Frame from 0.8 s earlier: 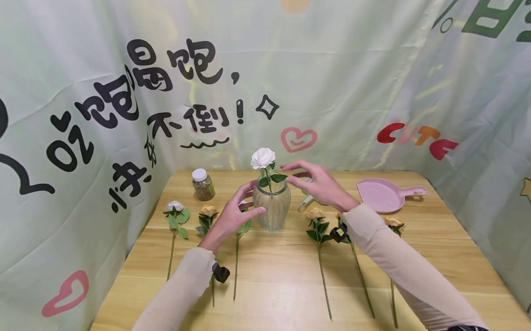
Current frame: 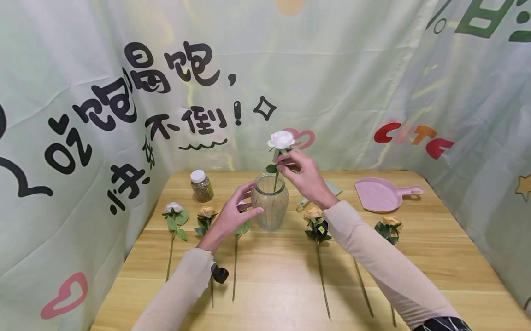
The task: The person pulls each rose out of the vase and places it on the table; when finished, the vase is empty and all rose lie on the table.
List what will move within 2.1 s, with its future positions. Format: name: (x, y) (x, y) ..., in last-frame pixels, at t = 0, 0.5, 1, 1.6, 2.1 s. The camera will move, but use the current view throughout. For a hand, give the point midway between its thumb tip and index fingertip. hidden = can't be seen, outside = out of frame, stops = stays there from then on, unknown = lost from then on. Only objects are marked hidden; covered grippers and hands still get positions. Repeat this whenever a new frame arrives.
white rose: (280, 147) (339, 119) (436, 113) (448, 187) (424, 219)
right hand: (281, 165) (329, 135) (420, 131) (444, 202) (427, 230)

